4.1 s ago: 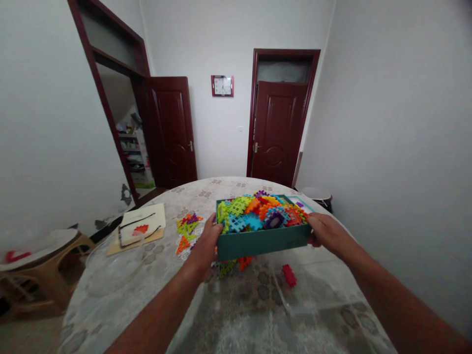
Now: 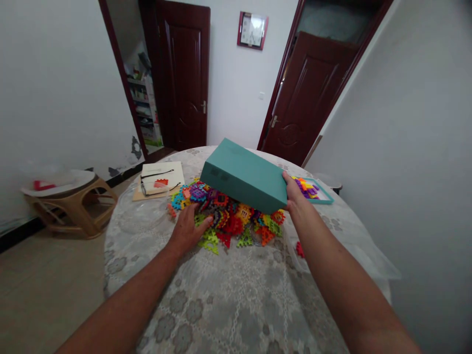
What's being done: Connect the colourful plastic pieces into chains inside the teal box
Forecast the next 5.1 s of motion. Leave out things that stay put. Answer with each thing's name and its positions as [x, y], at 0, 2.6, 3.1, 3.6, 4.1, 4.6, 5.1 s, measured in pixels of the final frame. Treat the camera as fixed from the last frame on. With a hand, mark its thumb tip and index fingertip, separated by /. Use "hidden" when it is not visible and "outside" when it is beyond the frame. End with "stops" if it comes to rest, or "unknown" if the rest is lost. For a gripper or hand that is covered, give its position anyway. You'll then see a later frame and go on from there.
teal box: hidden [234, 188] [261, 220] [317, 212] [372, 209] [365, 211] [350, 210]
left hand: [210, 218]/[200, 205] [194, 178]/[204, 184] [195, 207]/[203, 215] unknown

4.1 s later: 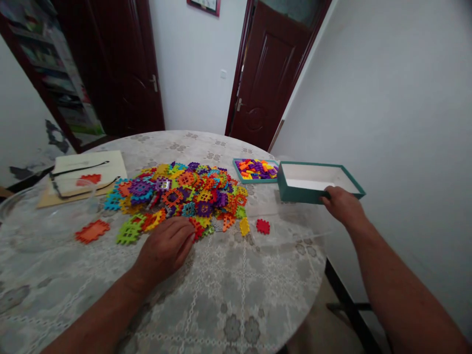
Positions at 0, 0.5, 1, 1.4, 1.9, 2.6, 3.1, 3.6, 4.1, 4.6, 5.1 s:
teal box: [316, 183] [311, 185] [301, 186] [278, 188] [271, 188] stops
small red plastic piece: [263, 226] [263, 226] [263, 226] [263, 226] [263, 226] [252, 217] hidden hidden hidden hidden hidden
left hand: [191, 236]/[197, 233] [191, 237]/[196, 236] [189, 235]/[193, 235] [192, 238]/[195, 237] [191, 237]/[194, 238] [189, 232]/[190, 231] [183, 228]/[183, 227] [182, 228]/[180, 229] [178, 222]/[179, 206] [195, 199]/[193, 186] [204, 185]/[198, 175]
right hand: [322, 197]/[325, 196] [320, 197]/[322, 195] [312, 196]/[313, 196] [294, 197]/[291, 199] [275, 207]/[274, 204] [252, 219]/[251, 214] [247, 234]/[239, 219] [242, 236]/[232, 228] [206, 214]/[209, 198] [204, 222]/[205, 205] [205, 221]/[202, 208]

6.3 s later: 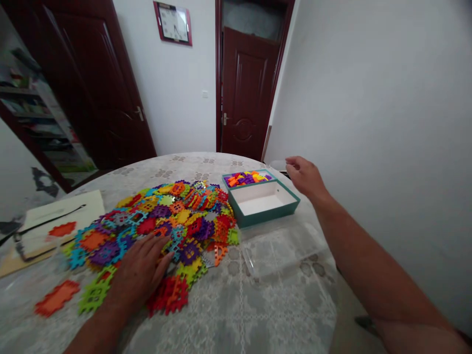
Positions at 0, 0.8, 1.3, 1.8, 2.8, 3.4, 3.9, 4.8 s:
shallow teal box lid: [249, 179] [249, 179] [253, 178] [258, 171] [230, 174] [205, 171] [199, 154] [178, 131]
bunch of colourful ribbed blocks: [248, 179] [248, 179] [249, 178] [253, 171] [223, 178] [189, 192] [181, 193] [159, 219]

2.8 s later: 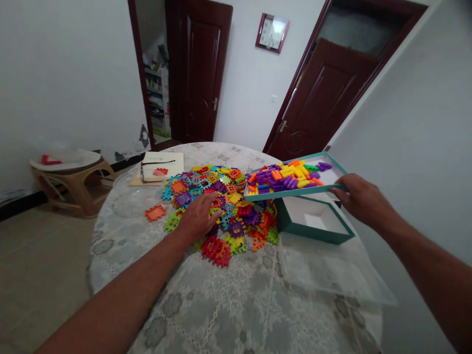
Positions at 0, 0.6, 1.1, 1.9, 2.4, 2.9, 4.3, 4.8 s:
shallow teal box lid: [296, 177] [277, 166] [283, 151] [282, 127] [285, 130] [319, 159] [295, 191] [295, 191]
bunch of colourful ribbed blocks: [284, 178] [251, 178] [246, 177] [221, 189] stops
right hand: [332, 189]/[335, 190] [306, 169]/[310, 170] [310, 157]/[315, 156] [307, 154]/[316, 157] [310, 169]/[318, 173] [345, 175]/[349, 176] [330, 208]/[329, 217] unknown

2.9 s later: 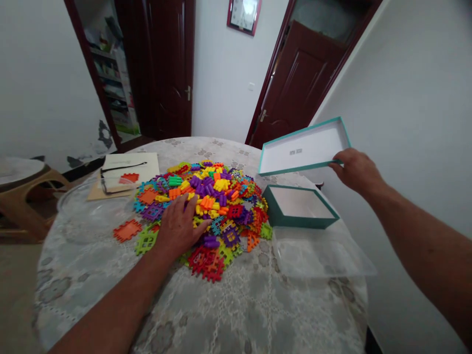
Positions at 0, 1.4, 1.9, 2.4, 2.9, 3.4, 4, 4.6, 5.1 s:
shallow teal box lid: [305, 148] [282, 181] stops
bunch of colourful ribbed blocks: [204, 191] [204, 191] [204, 191] [204, 191] [204, 191] [204, 191] [204, 191] [213, 185] [216, 182]
left hand: [208, 219]/[199, 198] [201, 220]/[200, 196] [202, 219]/[200, 196] [206, 220]/[199, 200] [206, 219]/[199, 201] [208, 219]/[203, 201] [208, 220]/[203, 203] [219, 200]/[214, 187] [243, 193]/[233, 182]
right hand: [331, 163]/[334, 164] [316, 195]/[315, 204] unknown

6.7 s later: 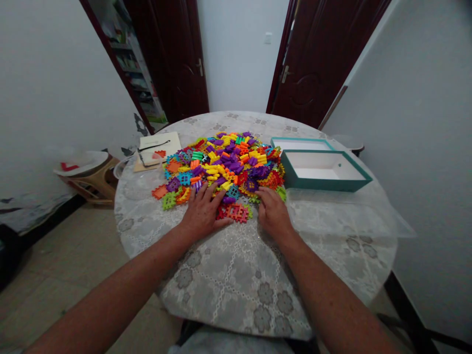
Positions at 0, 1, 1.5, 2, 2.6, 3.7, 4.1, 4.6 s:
small stack of purple, yellow and red pieces: hidden hidden hidden [241, 196] [243, 198] [233, 218] [230, 220] [227, 222]
left hand: [231, 220]/[227, 191] [234, 195]/[231, 182] [230, 198]/[231, 181] [233, 208]/[240, 193] [230, 194]/[235, 194] [226, 222]/[231, 220] [226, 225]/[232, 215] [224, 227]/[232, 212]
right hand: [262, 203]/[253, 192] [255, 195]/[249, 183] [249, 202]/[239, 192] [258, 196]/[249, 190] [261, 190]/[258, 190] [253, 213]/[245, 206] [236, 220]/[226, 207] [233, 224]/[227, 208]

